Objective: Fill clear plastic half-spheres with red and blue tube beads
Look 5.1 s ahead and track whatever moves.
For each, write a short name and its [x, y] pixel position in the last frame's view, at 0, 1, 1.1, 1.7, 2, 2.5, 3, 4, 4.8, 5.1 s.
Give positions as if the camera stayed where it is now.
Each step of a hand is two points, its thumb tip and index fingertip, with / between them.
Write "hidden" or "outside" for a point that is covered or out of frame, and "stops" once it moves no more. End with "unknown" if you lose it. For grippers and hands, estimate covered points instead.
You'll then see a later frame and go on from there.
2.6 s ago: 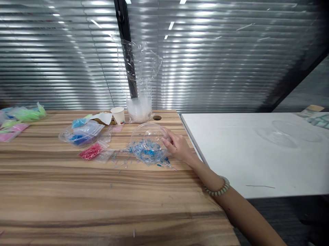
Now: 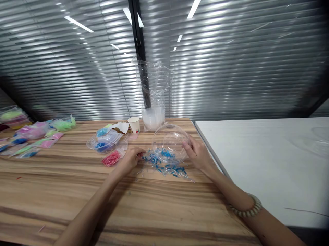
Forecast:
clear plastic half-sphere with blue beads: [171, 142] [170, 143] [170, 143] [170, 143] [171, 144] [169, 146] [166, 152] [166, 153] [167, 148] [168, 147]
left hand: [140, 157]/[146, 154] [140, 157]/[144, 160] [140, 158]/[144, 161] [142, 157]/[144, 159] [142, 151]/[142, 153] [147, 147]/[145, 147] [155, 157]/[159, 157] [155, 158]/[159, 157] [142, 147]/[144, 144] [143, 156]/[147, 157]
right hand: [183, 142]/[181, 133] [183, 142]/[181, 133] [183, 142]/[181, 133] [183, 142]/[181, 135] [183, 142]/[181, 134] [181, 143]/[180, 136] [177, 149]/[174, 137] [177, 149]/[174, 138] [180, 145]/[178, 134] [181, 144]/[180, 133]

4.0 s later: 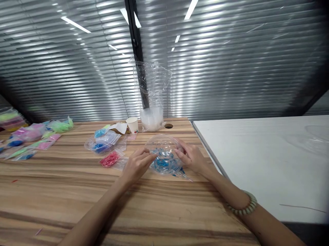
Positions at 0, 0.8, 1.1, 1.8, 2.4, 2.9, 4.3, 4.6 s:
left hand: [154, 159]/[157, 157] [141, 147]/[142, 145] [142, 156]/[146, 157] [141, 156]/[144, 159] [153, 157]/[155, 156] [144, 148]/[145, 146] [144, 161]/[147, 163] [145, 161]/[147, 164]
right hand: [175, 149]/[172, 138] [178, 145]/[176, 134] [179, 144]/[178, 133] [179, 145]/[177, 133] [177, 146]/[174, 136] [177, 146]/[175, 135] stops

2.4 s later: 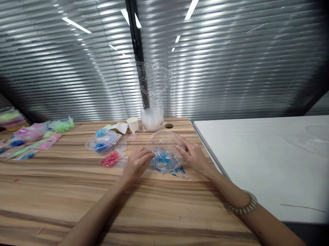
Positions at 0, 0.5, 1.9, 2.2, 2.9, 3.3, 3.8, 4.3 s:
left hand: [153, 157]/[156, 156] [144, 148]/[146, 146] [145, 161]/[147, 162] [145, 161]/[147, 163] [146, 163]/[148, 165] [148, 164]/[150, 166] [144, 166]/[148, 167] [144, 153]/[146, 156]

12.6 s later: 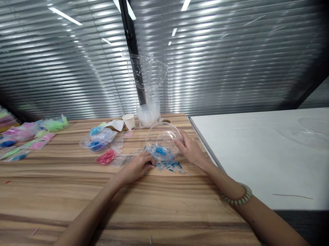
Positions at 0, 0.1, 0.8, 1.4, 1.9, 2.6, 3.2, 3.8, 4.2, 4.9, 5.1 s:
clear plastic half-sphere with blue beads: [163, 141] [164, 141] [164, 141] [163, 141] [164, 143] [167, 143] [168, 139] [172, 138] stops
left hand: [153, 165]/[154, 167] [153, 165]/[154, 167] [154, 166]/[154, 167] [155, 166]/[154, 167] [155, 166]/[154, 168] [146, 167]/[148, 170] [148, 168]/[151, 167] [143, 166]/[145, 166] [139, 168]/[144, 168] [142, 163]/[146, 166] [141, 162]/[144, 165]
right hand: [175, 139]/[174, 130] [175, 139]/[175, 130] [175, 139]/[173, 131] [175, 139]/[173, 131] [180, 141]/[172, 131] [183, 139]/[175, 131] [185, 137]/[179, 126] [188, 135]/[183, 124] [187, 136]/[179, 128] stops

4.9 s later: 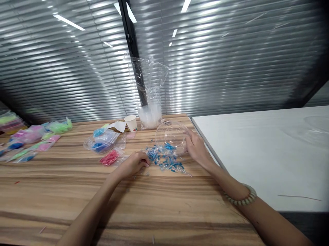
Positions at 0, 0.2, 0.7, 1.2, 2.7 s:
clear plastic half-sphere with blue beads: [172, 138] [172, 138] [172, 139] [171, 139] [166, 143]
left hand: [144, 163]/[148, 167] [144, 163]/[146, 166] [140, 164]/[145, 167] [143, 163]/[146, 166] [147, 153]/[152, 149]
right hand: [188, 136]/[181, 127] [188, 136]/[180, 127] [187, 136]/[180, 126] [187, 137]/[180, 127] [182, 142]/[176, 125]

